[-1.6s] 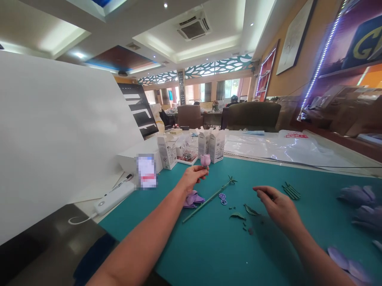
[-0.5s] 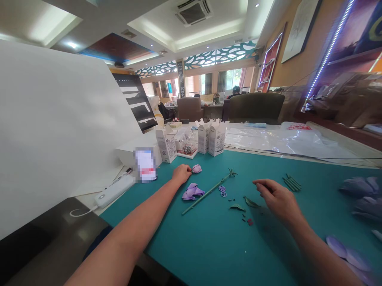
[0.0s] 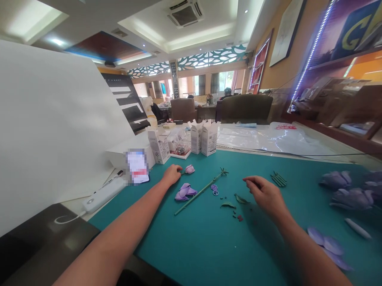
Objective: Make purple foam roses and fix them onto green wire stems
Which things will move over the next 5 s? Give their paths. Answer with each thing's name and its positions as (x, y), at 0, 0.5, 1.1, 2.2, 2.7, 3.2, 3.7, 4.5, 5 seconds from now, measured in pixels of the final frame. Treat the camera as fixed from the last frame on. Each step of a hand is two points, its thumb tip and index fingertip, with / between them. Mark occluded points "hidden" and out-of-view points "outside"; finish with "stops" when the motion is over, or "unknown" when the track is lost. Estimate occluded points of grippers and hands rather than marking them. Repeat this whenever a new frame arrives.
long green stem: (201, 192) (205, 186) (201, 175) (181, 182) stops
purple ring-shaped flower base: (214, 189) (214, 189) (214, 189) (216, 192) (216, 193) (215, 189) (221, 185) stops
left hand: (179, 173)/(182, 170) (209, 180)/(210, 178) (199, 176)/(204, 174) (213, 189)/(217, 189) (215, 194)/(216, 190) (215, 192)/(216, 191) (221, 186)/(227, 184) (221, 188)/(230, 183) (228, 191)/(230, 184)
right hand: (247, 181)/(243, 182) (248, 181)/(243, 182) (247, 182)/(242, 182) (239, 185)/(234, 187) (222, 199)/(215, 194) (223, 200)/(222, 194) (228, 187)/(230, 185) (230, 189)/(232, 188) unknown

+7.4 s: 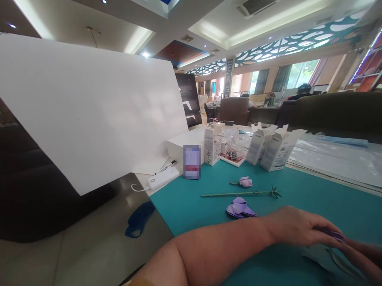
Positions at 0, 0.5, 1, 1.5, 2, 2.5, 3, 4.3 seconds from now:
purple ring-shaped flower base: (334, 235) (329, 227) (328, 227) (333, 222) (329, 218) (325, 220) (315, 209) (322, 228)
left hand: (347, 246)/(343, 237) (344, 240)/(337, 231) (339, 240)/(338, 233) (342, 218)/(335, 223) (345, 221)/(329, 220) (337, 224)/(334, 219) (337, 221)/(329, 213) (335, 242)/(340, 235)

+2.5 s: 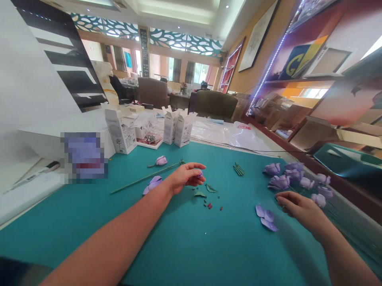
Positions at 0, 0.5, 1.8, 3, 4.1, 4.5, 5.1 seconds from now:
pale lilac cylindrical flower core: (280, 200) (280, 200) (215, 172) (210, 177) (206, 170) (203, 168) (202, 164)
purple petal: (260, 211) (260, 211) (260, 211) (260, 211) (260, 210) (244, 197) (213, 172)
left hand: (204, 172)/(205, 170) (204, 170)/(203, 167) (205, 183)/(207, 177) (207, 182)/(209, 180) (204, 178)/(205, 175) (204, 177)/(204, 173) (202, 170)/(204, 168)
right hand: (277, 198)/(275, 198) (272, 181)/(268, 181) (212, 174)/(213, 172) (207, 178)/(207, 179) (262, 206)/(262, 208) unknown

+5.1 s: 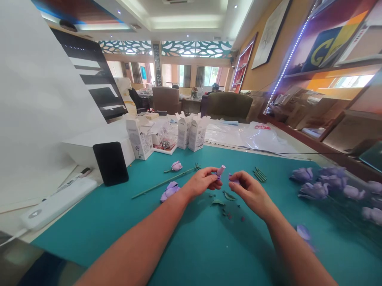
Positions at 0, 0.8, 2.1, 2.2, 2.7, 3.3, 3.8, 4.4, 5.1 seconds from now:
pale lilac cylindrical flower core: (221, 171) (220, 173) (223, 175) (224, 175) (222, 174) (220, 172) (221, 172) (220, 173) (227, 183)
purple petal: (233, 180) (230, 179) (230, 180) (230, 180) (232, 180) (229, 180) (227, 180) (224, 182) (232, 192)
purple petal: (303, 232) (303, 232) (303, 232) (303, 232) (303, 232) (303, 232) (303, 232) (263, 182) (239, 180)
left hand: (220, 177)/(222, 173) (221, 178)/(222, 176) (225, 178)/(223, 177) (225, 179)/(223, 178) (225, 177)/(222, 176) (221, 179)/(221, 174) (223, 178)/(222, 174) (221, 180)/(223, 177) (227, 185)/(228, 181)
right hand: (229, 182)/(230, 182) (229, 181)/(225, 183) (228, 183)/(224, 185) (228, 183)/(224, 185) (227, 183)/(227, 176) (245, 179)/(243, 180) (306, 218)/(308, 219) (265, 181)/(263, 182) (236, 178)/(238, 182)

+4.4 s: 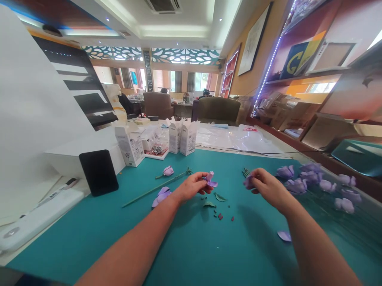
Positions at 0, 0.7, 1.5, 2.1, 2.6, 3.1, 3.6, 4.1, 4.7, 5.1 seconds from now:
pale lilac cylindrical flower core: (210, 176) (217, 185) (216, 185) (216, 185) (217, 185) (217, 186) (216, 180) (214, 177) (206, 170) (209, 171)
purple petal: (213, 184) (218, 194) (218, 193) (219, 194) (219, 194) (219, 194) (214, 186) (206, 177) (198, 170) (200, 171)
purple petal: (248, 182) (227, 181) (225, 179) (226, 179) (226, 180) (224, 180) (223, 181) (216, 182) (210, 176) (211, 179)
left hand: (210, 182)/(213, 179) (216, 187)/(217, 182) (218, 184)/(218, 180) (217, 184)/(217, 180) (216, 185)/(217, 181) (216, 185)/(217, 182) (214, 183)/(214, 176) (210, 178)/(212, 172) (209, 175)/(208, 172) (211, 178)/(209, 176)
right hand: (251, 180)/(250, 182) (224, 179)/(226, 183) (227, 180)/(225, 183) (227, 180)/(225, 183) (227, 180)/(225, 183) (225, 181)/(223, 184) (221, 178)/(219, 181) (215, 179)/(214, 181) (240, 182)/(237, 184) (290, 230)/(282, 223)

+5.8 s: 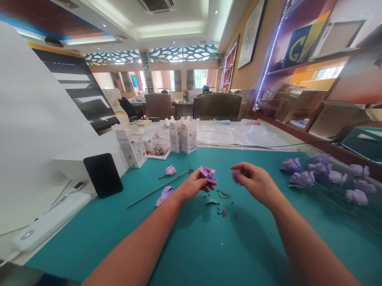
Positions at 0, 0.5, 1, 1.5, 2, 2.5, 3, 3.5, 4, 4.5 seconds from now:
purple ring-shaped flower base: (208, 178) (213, 180) (215, 180) (215, 180) (216, 181) (217, 181) (216, 181) (215, 181) stops
pale lilac cylindrical flower core: (212, 172) (215, 179) (217, 183) (218, 182) (219, 183) (219, 184) (218, 184) (216, 182) (214, 177) (214, 178)
purple petal: (204, 172) (206, 177) (208, 179) (208, 180) (209, 181) (210, 181) (209, 181) (208, 179) (206, 177) (209, 179)
purple petal: (212, 181) (215, 186) (217, 190) (217, 190) (218, 191) (219, 192) (218, 192) (217, 188) (213, 184) (213, 183)
purple petal: (236, 176) (227, 175) (226, 176) (226, 176) (225, 177) (224, 177) (224, 177) (222, 176) (219, 175) (218, 177)
left hand: (214, 179)/(213, 175) (216, 179)/(216, 175) (219, 182)/(219, 177) (218, 182)/(219, 177) (219, 181)/(219, 178) (219, 181)/(220, 179) (218, 180)/(219, 179) (218, 180)/(218, 178) (215, 182)/(217, 175) (215, 184)/(219, 174)
right hand: (236, 176)/(232, 172) (229, 173)/(229, 176) (229, 176)/(229, 180) (228, 177)/(228, 181) (229, 177)/(228, 182) (227, 178)/(226, 183) (227, 178)/(226, 183) (225, 177)/(220, 176) (214, 188)/(213, 172) (215, 186)/(212, 174)

